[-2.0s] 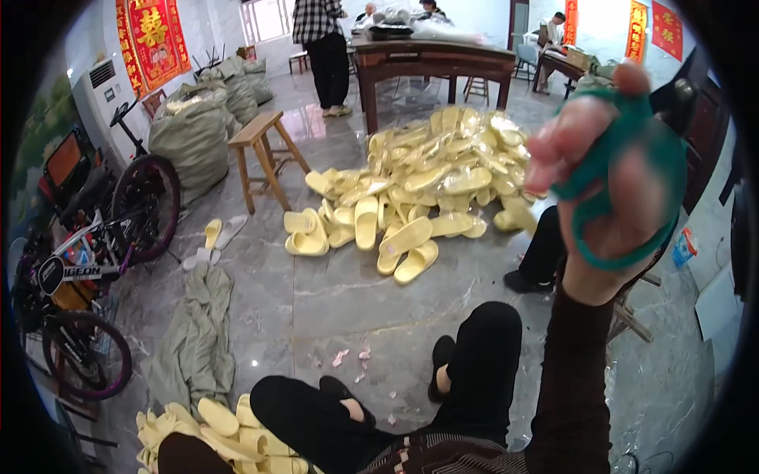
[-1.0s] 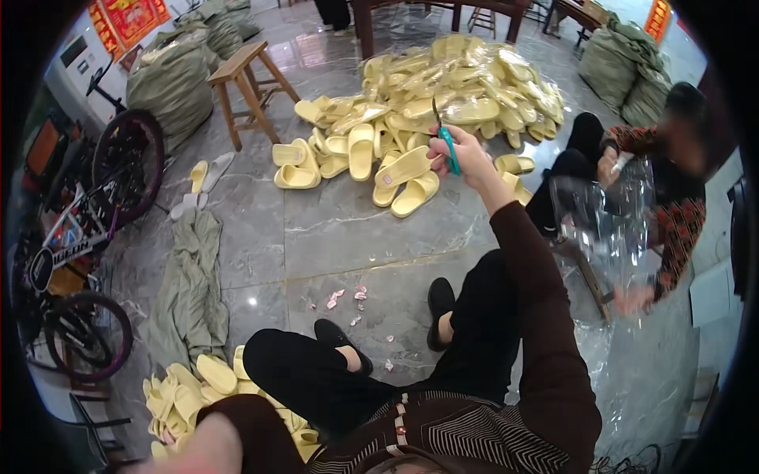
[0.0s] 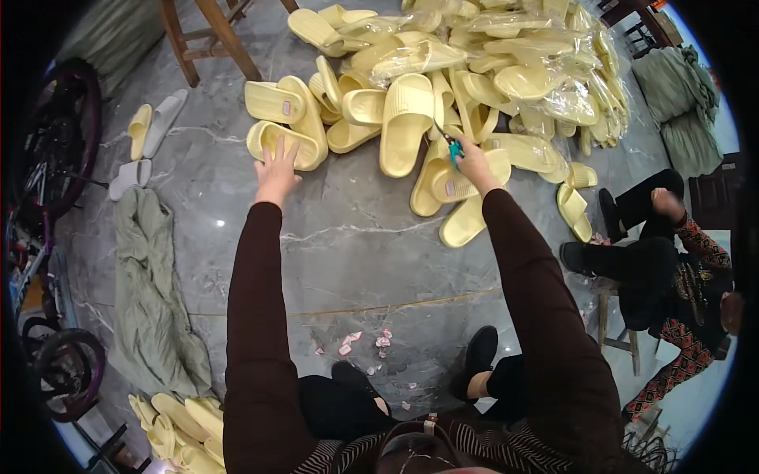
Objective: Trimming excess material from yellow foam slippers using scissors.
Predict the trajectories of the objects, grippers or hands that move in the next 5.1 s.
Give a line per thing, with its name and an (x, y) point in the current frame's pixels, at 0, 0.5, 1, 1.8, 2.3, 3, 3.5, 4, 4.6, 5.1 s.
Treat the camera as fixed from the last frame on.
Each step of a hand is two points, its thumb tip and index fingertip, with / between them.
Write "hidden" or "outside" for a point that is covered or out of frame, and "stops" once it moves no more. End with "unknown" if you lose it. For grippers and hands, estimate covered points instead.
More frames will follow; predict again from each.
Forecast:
teal-handled scissors: (452, 145) (450, 216) (519, 234) (514, 263) (519, 254) (478, 271) (519, 268) (448, 341) (492, 383) (471, 406)
yellow foam slipper: (286, 146) (289, 171) (389, 385) stops
yellow foam slipper: (274, 102) (280, 117) (348, 226) (342, 348) stops
yellow foam slipper: (307, 115) (307, 115) (307, 115) (327, 185) (378, 242) (378, 242) (340, 269) (383, 259) (456, 417) (447, 437)
yellow foam slipper: (406, 124) (406, 124) (406, 124) (372, 210) (389, 317) (389, 317) (389, 317) (389, 317) hidden hidden
yellow foam slipper: (428, 187) (421, 220) (462, 311) (462, 311) (462, 311) (462, 311) (462, 311) (462, 311) (462, 311) hidden
yellow foam slipper: (460, 181) (486, 205) (475, 222) (475, 222) (475, 222) (475, 231) (473, 252) (487, 259) stops
yellow foam slipper: (465, 220) (465, 220) (465, 220) (465, 220) (507, 243) (495, 241) (467, 295) (467, 295) hidden hidden
yellow foam slipper: (365, 107) (365, 107) (365, 107) (413, 187) (460, 249) (434, 274) (422, 320) stops
yellow foam slipper: (352, 135) (352, 135) (352, 135) (352, 135) (370, 128) (410, 298) stops
yellow foam slipper: hidden hidden hidden (414, 125) (427, 203) stops
left hand: (297, 179)/(293, 145) (316, 207)/(321, 182) (343, 200)/(342, 180) (354, 238)/(349, 237) (369, 148)/(364, 138) (430, 273)/(432, 262) (328, 266)/(320, 261) (367, 294)/(365, 275) (454, 418)/(456, 409) (440, 411)/(442, 413)
right hand: (449, 157)/(452, 141) (439, 223)/(449, 205) (507, 233)/(520, 225) (504, 261)/(517, 252) (511, 249)/(523, 244) (474, 269)/(482, 255) (513, 269)/(521, 262) (436, 345)/(442, 325) (477, 402)/(489, 363) (456, 418)/(467, 392)

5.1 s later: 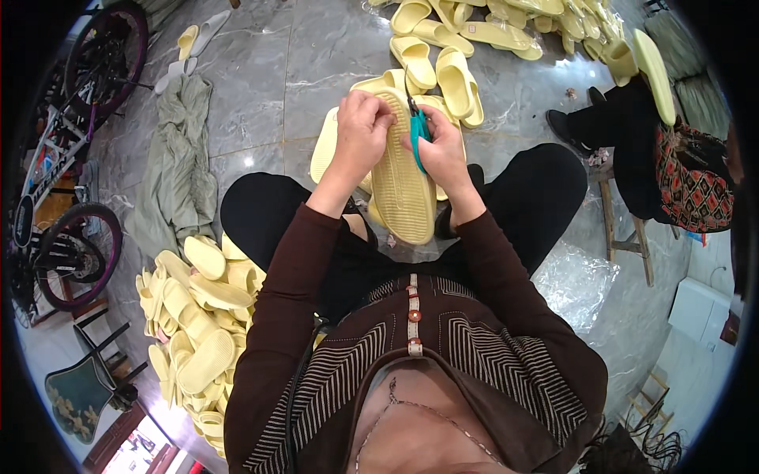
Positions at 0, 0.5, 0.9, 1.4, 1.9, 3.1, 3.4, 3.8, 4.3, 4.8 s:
teal-handled scissors: (417, 126) (472, 108) (460, 86) (478, 121) (464, 122) (451, 135) (448, 138) (455, 135) (481, 133) (523, 128)
yellow foam slipper: (398, 166) (426, 137) (489, 127) (450, 170) (442, 162) (365, 198) stops
yellow foam slipper: hidden hidden (441, 171) (392, 158) (388, 167) (416, 174) (416, 172) (418, 167) (425, 164) (449, 146)
left hand: (383, 113)/(382, 109) (343, 107)/(345, 106) (411, 173)/(422, 170) (390, 153)/(415, 142) (383, 149)/(398, 153) (415, 148)/(405, 139) (412, 147)/(403, 144) (411, 146)/(410, 147) (390, 135)/(397, 137) (268, 139)/(282, 140)
right hand: (403, 135)/(411, 110) (457, 101)/(454, 90) (494, 80)/(474, 74) (468, 130)/(448, 121) (458, 126)/(467, 113) (432, 142)/(445, 125) (430, 144)/(444, 126) (438, 135)/(451, 122) (466, 128)/(478, 120) (508, 118)/(519, 111)

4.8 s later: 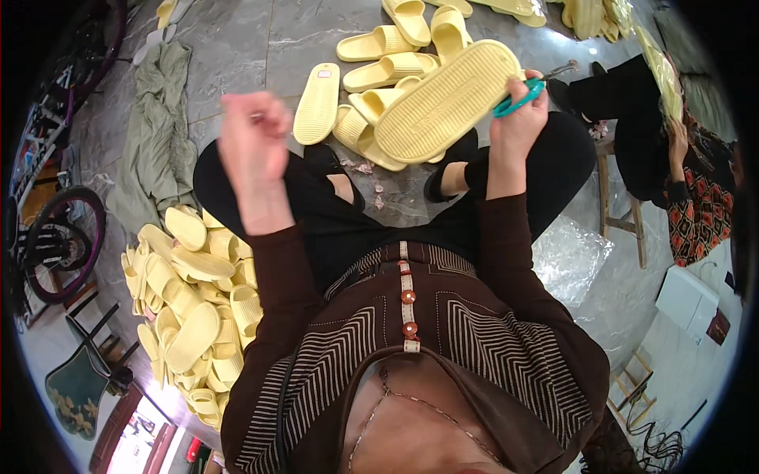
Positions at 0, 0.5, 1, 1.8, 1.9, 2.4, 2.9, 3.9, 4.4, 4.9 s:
teal-handled scissors: (529, 90) (546, 78) (549, 72) (447, 77) (446, 80) (396, 94) (390, 108) (387, 67) (469, 71) (452, 103)
yellow foam slipper: (382, 104) (382, 104) (373, 104) (366, 104) (365, 104) (353, 114) (354, 102) (383, 123) (416, 74) (402, 94)
yellow foam slipper: (448, 101) (452, 83) (466, 75) (374, 66) (382, 65) (371, 51) (371, 51) (371, 51) (346, 62) (335, 65)
left hand: (242, 95)/(258, 95) (157, 134)/(155, 115) (231, 67)/(229, 46) (363, 99)/(355, 83) (354, 94)/(351, 87) (332, 94)/(333, 96) (344, 87)/(346, 89) (356, 92)/(364, 83) (328, 68)/(329, 60) (325, 73)/(327, 75)
right hand: (513, 78)/(526, 72) (531, 64)/(545, 60) (537, 57)/(549, 54) (446, 58)/(439, 56) (445, 64)/(439, 63) (387, 98)/(387, 86) (383, 117)/(375, 112) (384, 69)/(376, 54) (464, 70)/(475, 63) (441, 100)/(449, 96)

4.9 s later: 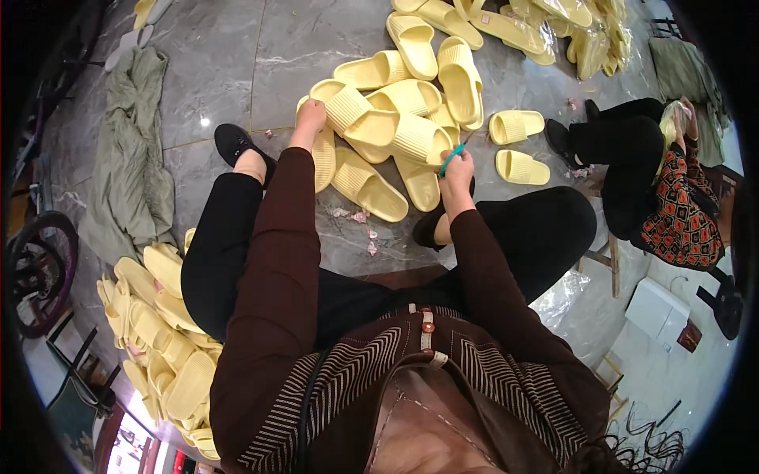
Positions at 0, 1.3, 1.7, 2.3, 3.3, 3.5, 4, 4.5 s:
teal-handled scissors: (457, 152) (504, 132) (494, 120) (372, 169) (479, 150) (462, 152) (461, 145) (458, 146)
yellow foam slipper: (369, 186) (369, 186) (369, 186) (366, 177) (461, 161) (434, 147) (444, 150) (437, 147)
yellow foam slipper: (321, 156) (321, 156) (321, 156) (321, 156) (410, 98) (366, 97) (370, 88) (357, 101)
yellow foam slipper: (403, 134) (447, 107) (388, 92) hidden hidden hidden hidden hidden
yellow foam slipper: (349, 116) (448, 331) (305, 212) hidden hidden hidden hidden hidden
left hand: (321, 101)/(321, 103) (305, 118)/(319, 104) (204, 159)/(205, 161) (133, 426)/(128, 420) (398, 175)/(405, 155) (400, 171)/(396, 147) (406, 180)/(400, 173) (398, 177)/(392, 176)
right hand: (446, 149)/(454, 143) (495, 132)/(508, 118) (476, 110)/(475, 103) (360, 169)/(367, 167) (478, 129)/(459, 111) (460, 138)/(452, 115) (442, 151)/(465, 123) (437, 154)/(462, 124)

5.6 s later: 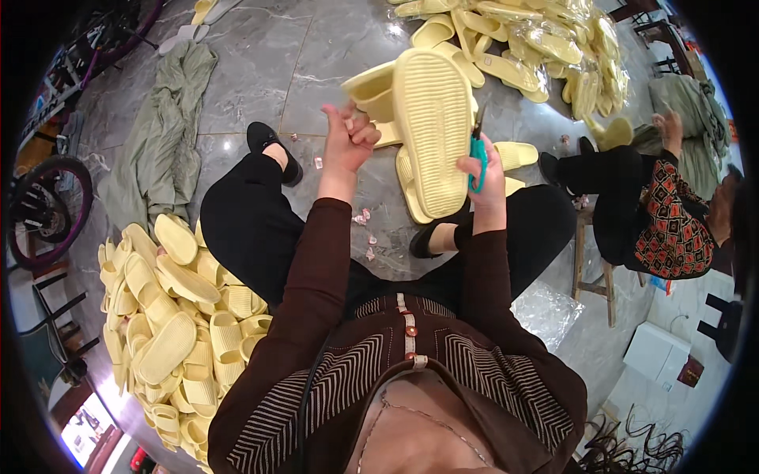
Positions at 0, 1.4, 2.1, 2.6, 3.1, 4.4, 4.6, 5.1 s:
teal-handled scissors: (478, 148) (466, 145) (480, 150) (486, 143) (488, 142) (492, 140) stops
yellow foam slipper: (434, 130) (419, 168) stops
yellow foam slipper: (371, 91) (403, 135) (401, 140) (415, 130) (416, 129) (422, 117) (423, 115) (429, 117)
left hand: (330, 104)/(353, 99) (368, 136)/(363, 128) (346, 115)/(338, 114) (327, 111)/(326, 110) (318, 121)/(319, 115) (349, 157)/(346, 147) (343, 155)/(343, 150) (350, 156)/(344, 154)
right hand: (461, 156)/(464, 125) (448, 151)/(457, 133) (458, 164)/(464, 133) (464, 149)/(477, 126) (467, 145)/(479, 124) unknown

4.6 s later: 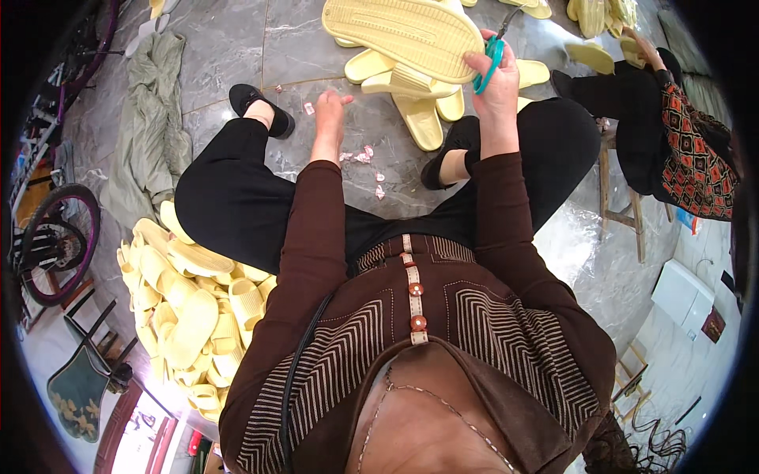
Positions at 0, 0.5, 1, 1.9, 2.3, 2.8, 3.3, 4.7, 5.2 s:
teal-handled scissors: (493, 53) (498, 54) (476, 57) (407, 116) (403, 93) (423, 102) (417, 99) (420, 76) (480, 29)
yellow foam slipper: (409, 83) (409, 83) (407, 92) (353, 111) (349, 118) (349, 108) (341, 126) (381, 69) (376, 92)
yellow foam slipper: (403, 33) (415, 33) (389, 23) (401, 58) (386, 59) (381, 43) (381, 43) (381, 43) (418, 53)
left hand: (336, 94)/(335, 89) (344, 94)/(337, 93) (385, 79)/(388, 80) (369, 91)/(371, 91) (359, 96)/(361, 96) (278, 34)/(277, 32) (352, 112)/(351, 115) (352, 62)/(362, 61) (343, 77)/(346, 78)
right hand: (469, 55)/(481, 33) (474, 55)/(486, 34) (460, 47)/(459, 33) (393, 119)/(392, 118) (386, 92)/(391, 100) (410, 103)/(425, 100) (409, 101)/(420, 95) (429, 76)/(418, 53) (478, 27)/(482, 16)

